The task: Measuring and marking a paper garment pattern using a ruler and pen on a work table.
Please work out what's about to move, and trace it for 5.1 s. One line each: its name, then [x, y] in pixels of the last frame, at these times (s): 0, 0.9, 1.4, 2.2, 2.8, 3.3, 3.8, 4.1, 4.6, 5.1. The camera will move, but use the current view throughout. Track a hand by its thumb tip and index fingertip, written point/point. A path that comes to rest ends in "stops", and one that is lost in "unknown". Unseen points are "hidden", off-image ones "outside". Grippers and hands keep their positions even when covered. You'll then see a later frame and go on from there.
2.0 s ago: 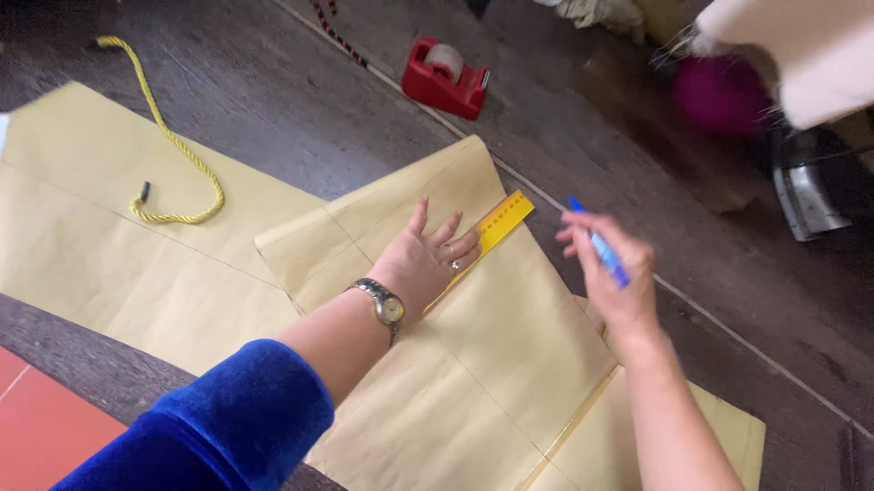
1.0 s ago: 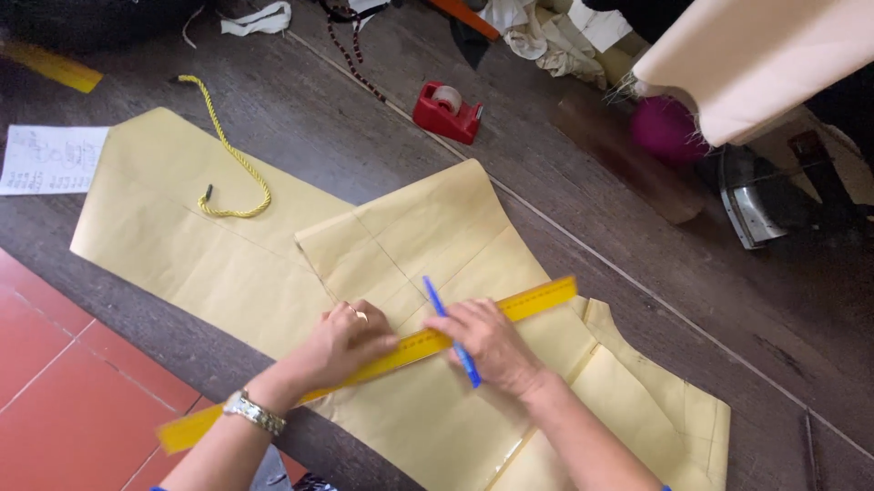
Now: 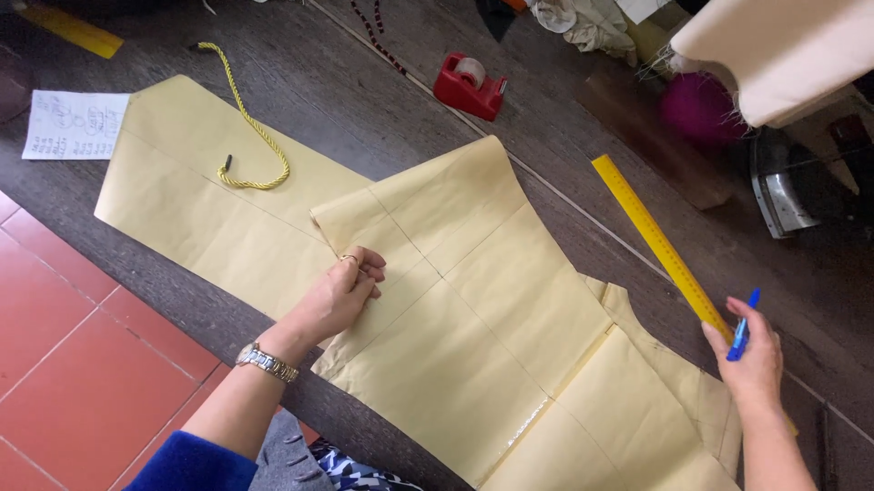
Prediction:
long yellow ruler: [694, 293] [692, 296] [692, 296] [698, 296] [603, 266] [509, 309] [506, 313] [510, 306] [526, 335] [501, 327]
blue pen: [743, 325] [686, 379] [732, 385] [721, 311] [647, 317] [537, 336] [530, 342] [534, 339] [571, 366] [701, 195]
tan paper pattern piece with taped seam: [505, 348] [506, 354] [548, 373] [591, 399] [579, 395] [566, 348] [575, 351] [581, 355] [538, 311] [552, 326]
left hand: [366, 277]/[382, 272] [387, 292]/[387, 277] [400, 249]/[397, 226] [451, 273]/[440, 268] [443, 244]/[433, 241] [389, 200]/[391, 176] [398, 225]/[393, 197] [412, 215]/[399, 213] [366, 183]/[369, 178] [382, 211]/[380, 184]
right hand: [707, 328]/[728, 304] [651, 373]/[669, 367] [688, 392]/[713, 376] [711, 332]/[714, 299] [628, 313]/[635, 290] [510, 342]/[523, 306] [507, 346]/[515, 309] [509, 341]/[522, 307] [551, 372]/[548, 345] [682, 191]/[691, 176]

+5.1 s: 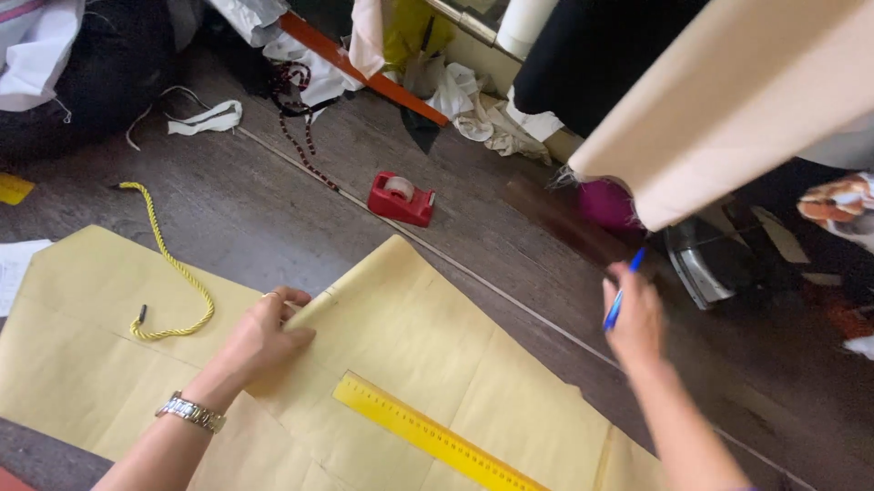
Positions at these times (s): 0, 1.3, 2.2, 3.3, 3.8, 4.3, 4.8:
long yellow ruler: [457, 451] [457, 451] [457, 451] outside outside outside outside
blue pen: [623, 289] [498, 311] [498, 412] outside [488, 386] [465, 363] [542, 412]
tan paper pattern piece with taped seam: [505, 436] [472, 418] [496, 480] stops
dark brown wooden block: [574, 229] [438, 283] [395, 280] stops
left hand: [315, 340]/[313, 309] [300, 262]/[296, 236] [218, 301]/[230, 280] outside outside outside outside/[245, 470]
right hand: [605, 286]/[611, 272] [459, 329]/[483, 295] [467, 422]/[469, 391] outside [467, 378]/[451, 351] [446, 353]/[435, 335] [527, 400]/[515, 387]

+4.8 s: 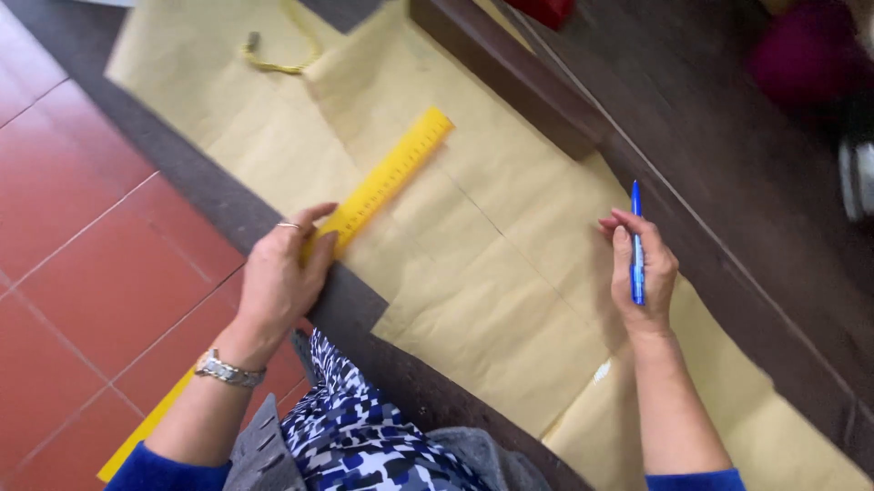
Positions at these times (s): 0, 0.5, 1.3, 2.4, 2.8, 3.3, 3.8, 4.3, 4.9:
long yellow ruler: [328, 239] [324, 237] [398, 272] [386, 281] stops
blue pen: [636, 243] [690, 327] [692, 263] [564, 221] [564, 220] [564, 218] [564, 218] [673, 364] [756, 451]
tan paper pattern piece with taped seam: [560, 303] [560, 303] [569, 302] [572, 324] [563, 320] stops
dark brown wooden block: [505, 71] [505, 71] [505, 71] [528, 156] [526, 154] [528, 153] [528, 152] [538, 165] [538, 165]
left hand: [333, 242]/[334, 207] [333, 232]/[334, 208] [415, 270]/[430, 246] [465, 155]/[436, 46] [461, 157]/[432, 47] [460, 154]/[429, 46] [460, 154]/[430, 48] [462, 155]/[434, 47] [469, 162]/[441, 54]
right hand: [623, 228]/[614, 213] [671, 314]/[677, 291] [658, 247]/[676, 222] [530, 221]/[575, 188] [528, 220]/[577, 187] [529, 218]/[577, 185] [529, 217]/[576, 185] [658, 356]/[683, 335] [738, 432]/[767, 425]

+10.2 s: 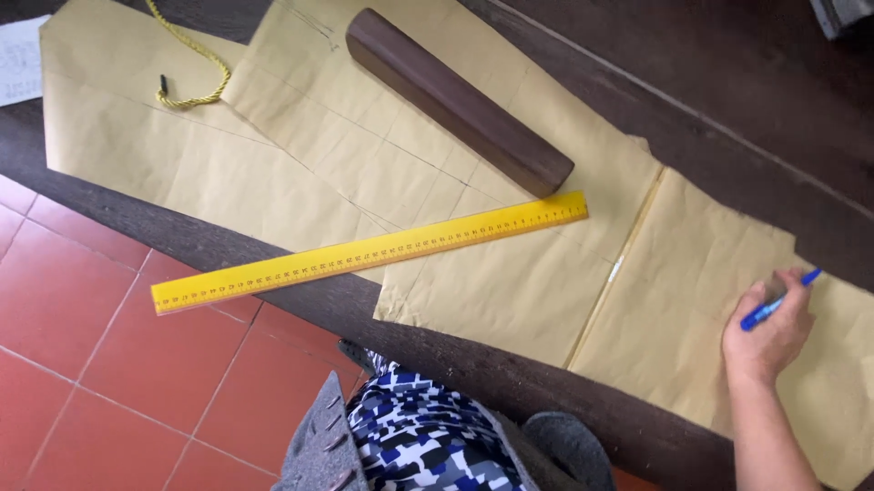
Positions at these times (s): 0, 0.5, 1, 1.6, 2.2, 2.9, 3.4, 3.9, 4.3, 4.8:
long yellow ruler: [376, 251] [376, 251] [356, 253] [343, 292] [286, 291] stops
blue pen: [780, 299] [773, 295] [704, 222] [471, 127] [445, 124] [417, 120] [432, 112] [436, 116] stops
right hand: [759, 288]/[774, 274] [756, 282]/[774, 267] [651, 201]/[675, 173] [447, 144]/[441, 105] [411, 120]/[401, 96] [388, 119]/[380, 108] [395, 115]/[392, 110] [400, 118]/[396, 115] stops

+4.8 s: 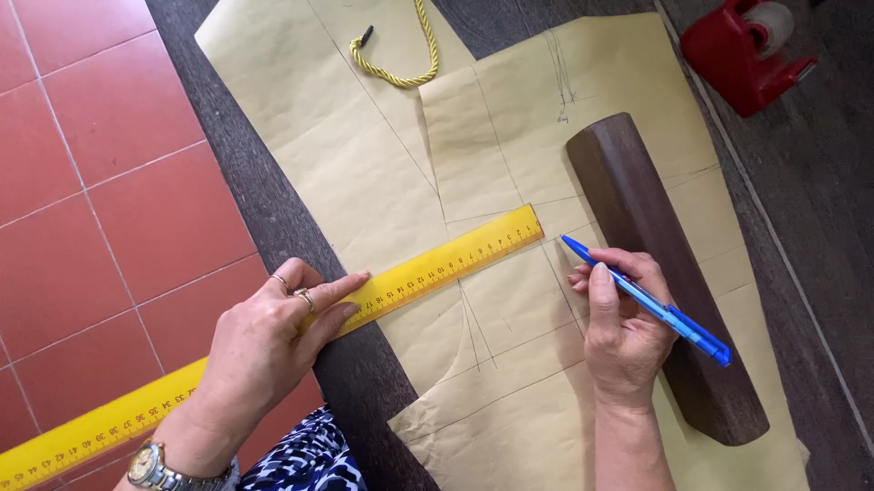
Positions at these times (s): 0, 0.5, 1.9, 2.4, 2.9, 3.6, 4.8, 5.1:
long yellow ruler: [330, 316] [331, 319] [350, 307] [363, 302] [355, 303] [384, 381] [426, 404] [428, 405]
blue pen: [645, 299] [648, 300] [644, 294] [643, 293] [662, 310] [689, 411] [709, 416] [707, 413]
left hand: [349, 310]/[363, 279] [348, 312]/[364, 280] [340, 313]/[361, 276] [333, 312]/[357, 273] [336, 312]/[359, 272] [365, 389]/[387, 349] [375, 429]/[393, 388] [379, 427]/[397, 387]
right hand: [599, 265]/[590, 256] [605, 265]/[593, 256] [596, 265]/[588, 258] [596, 262]/[584, 254] [622, 275]/[613, 260] [651, 367]/[646, 350] [661, 381]/[645, 364] [655, 380]/[640, 367]

